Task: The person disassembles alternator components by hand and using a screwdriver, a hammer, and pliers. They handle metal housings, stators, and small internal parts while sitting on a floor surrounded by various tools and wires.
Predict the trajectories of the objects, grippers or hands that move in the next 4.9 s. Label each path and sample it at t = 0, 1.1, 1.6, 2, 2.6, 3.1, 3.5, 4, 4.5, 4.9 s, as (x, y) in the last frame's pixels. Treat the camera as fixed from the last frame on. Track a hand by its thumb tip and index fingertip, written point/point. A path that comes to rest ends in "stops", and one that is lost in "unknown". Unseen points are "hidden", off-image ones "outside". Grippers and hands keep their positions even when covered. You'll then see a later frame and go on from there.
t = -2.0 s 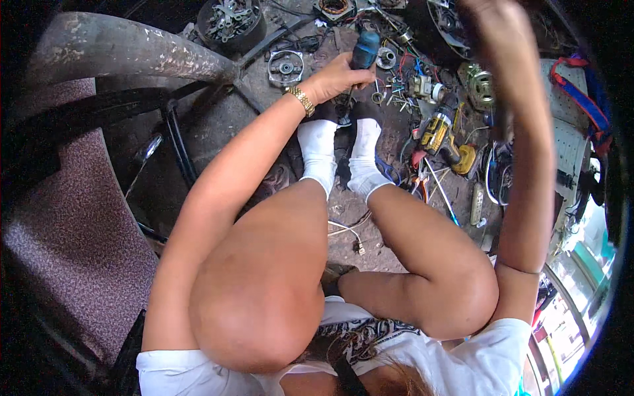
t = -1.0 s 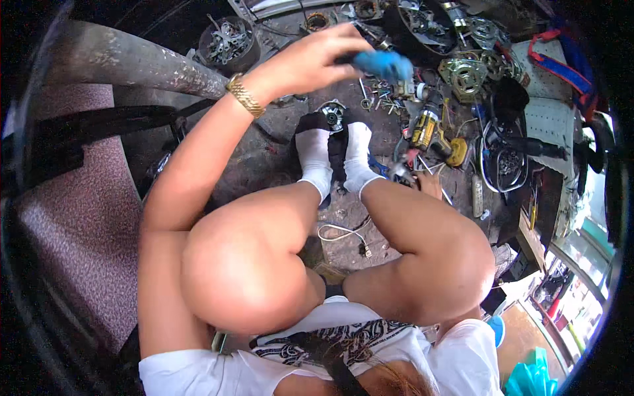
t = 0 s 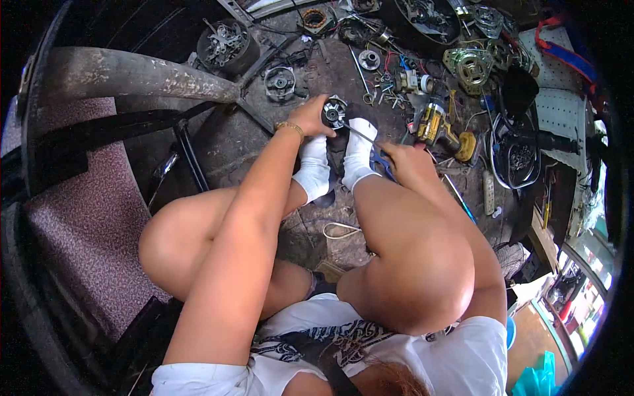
large blue-handled screwdriver: (378, 148) (381, 153) (397, 136) (397, 117) (396, 120) (395, 153) (384, 159) (381, 158) (373, 156) (376, 157)
left hand: (332, 136)/(325, 97) (342, 132)/(323, 99) (322, 132)/(345, 101) (336, 103)/(338, 74) (399, 135)/(402, 111) (355, 102)/(355, 90) (328, 101)/(325, 98) stops
right hand: (391, 158)/(383, 144) (389, 157)/(390, 146) (412, 154)/(411, 132) (418, 133)/(414, 117) (433, 111)/(418, 110) (415, 168)/(417, 158) (395, 172)/(396, 159) (392, 168)/(392, 158) stops

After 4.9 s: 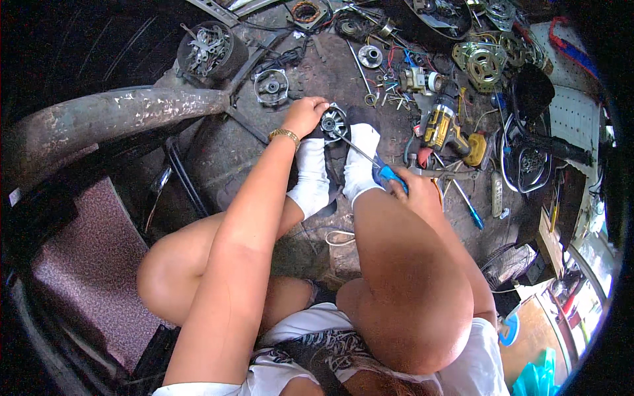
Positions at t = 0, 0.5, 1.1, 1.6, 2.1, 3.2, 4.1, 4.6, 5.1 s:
large blue-handled screwdriver: (380, 168) (382, 169) (383, 176) (381, 172) (376, 176) (372, 172) (408, 190) (414, 182) (411, 181)
left hand: (329, 105)/(324, 103) (330, 105)/(326, 102) (332, 104)/(328, 101) (331, 102)/(326, 100) (331, 102)/(327, 100) (321, 100)/(319, 97) (320, 115)/(325, 104) (322, 118)/(327, 103) (328, 125)/(322, 104)
right hand: (394, 184)/(395, 171) (393, 182)/(395, 171) (390, 185)/(391, 173) (387, 182)/(389, 170) (382, 184)/(385, 172) (376, 183)/(377, 170) (407, 203)/(411, 194) (413, 196)/(418, 187) (410, 196)/(414, 187)

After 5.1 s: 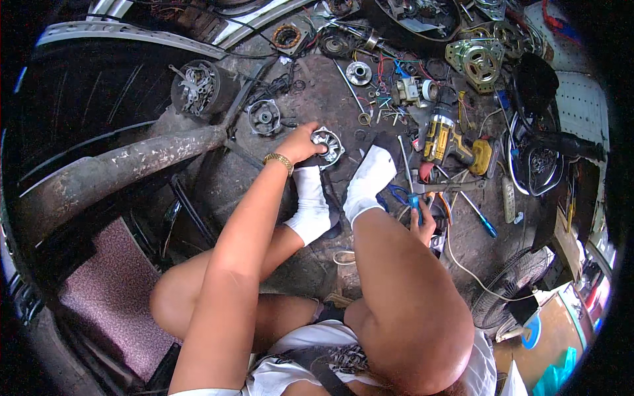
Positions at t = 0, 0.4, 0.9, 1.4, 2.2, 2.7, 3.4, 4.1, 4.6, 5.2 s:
large blue-handled screwdriver: (413, 197) (410, 193) (399, 200) stops
claw hammer: (448, 187) (448, 187) (448, 187) (448, 187) (431, 209) (437, 225) (467, 228) (490, 212) (481, 213) (495, 213)
orange-handled pliers: (439, 202) (439, 202) (439, 202) (439, 202) (439, 202) (431, 197) (449, 204) (430, 194) stops
small brass ring: (364, 119) (364, 119) (364, 119) (366, 121) (371, 125) (327, 102) stops
short dark metal rod: (305, 71) (305, 71) (300, 70) (371, 116) hidden hidden hidden (446, 189) (440, 185) (432, 184)
left hand: (325, 148)/(317, 126) (327, 144)/(321, 125) (299, 89)/(298, 84) (357, 123)/(364, 111) (364, 124)/(365, 119) (353, 137)/(352, 124) (454, 218)/(459, 205) (439, 201)/(443, 189) (432, 191)/(436, 179) (423, 192)/(426, 182)
right hand: (415, 210)/(419, 201) (409, 210)/(419, 196) (398, 222)/(409, 204) (415, 232)/(418, 225) (429, 209)/(436, 198) (429, 223)/(431, 223) (462, 215)/(464, 211) (492, 201)/(489, 202) (482, 203)/(482, 207) (491, 204)/(501, 200)

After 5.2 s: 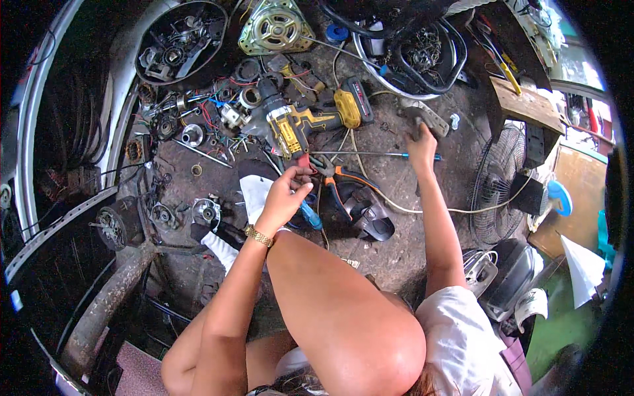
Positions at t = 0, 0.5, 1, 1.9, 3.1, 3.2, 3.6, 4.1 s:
claw hammer: (418, 139) (401, 135) (405, 146) (413, 137) (418, 158) (412, 158) stops
short dark metal rod: (301, 180) (303, 180) (303, 180) (300, 181) (277, 186) (248, 191) (174, 211) (180, 212)
left hand: (311, 186)/(309, 175) (315, 185)/(314, 172) (311, 186)/(311, 173) (310, 186)/(309, 174) (284, 191)/(283, 178) (257, 193)/(254, 180) (182, 211)/(175, 206) (215, 210)/(210, 198)
right hand: (407, 133)/(417, 121) (391, 125)/(399, 122) (399, 123)/(400, 125) (403, 128)/(410, 115) (394, 132)/(399, 118) (386, 129)/(390, 115) (311, 162)/(309, 151) (219, 205)/(210, 199)

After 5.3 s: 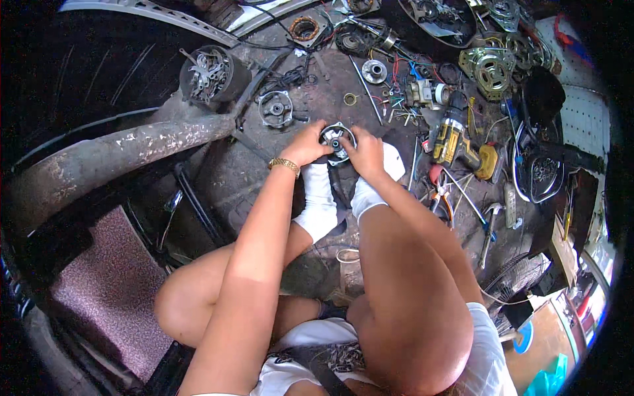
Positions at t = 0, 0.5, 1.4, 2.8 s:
right hand: (341, 141)/(350, 135) (340, 147)/(344, 134) (340, 141)/(343, 128) (418, 161)/(418, 156)

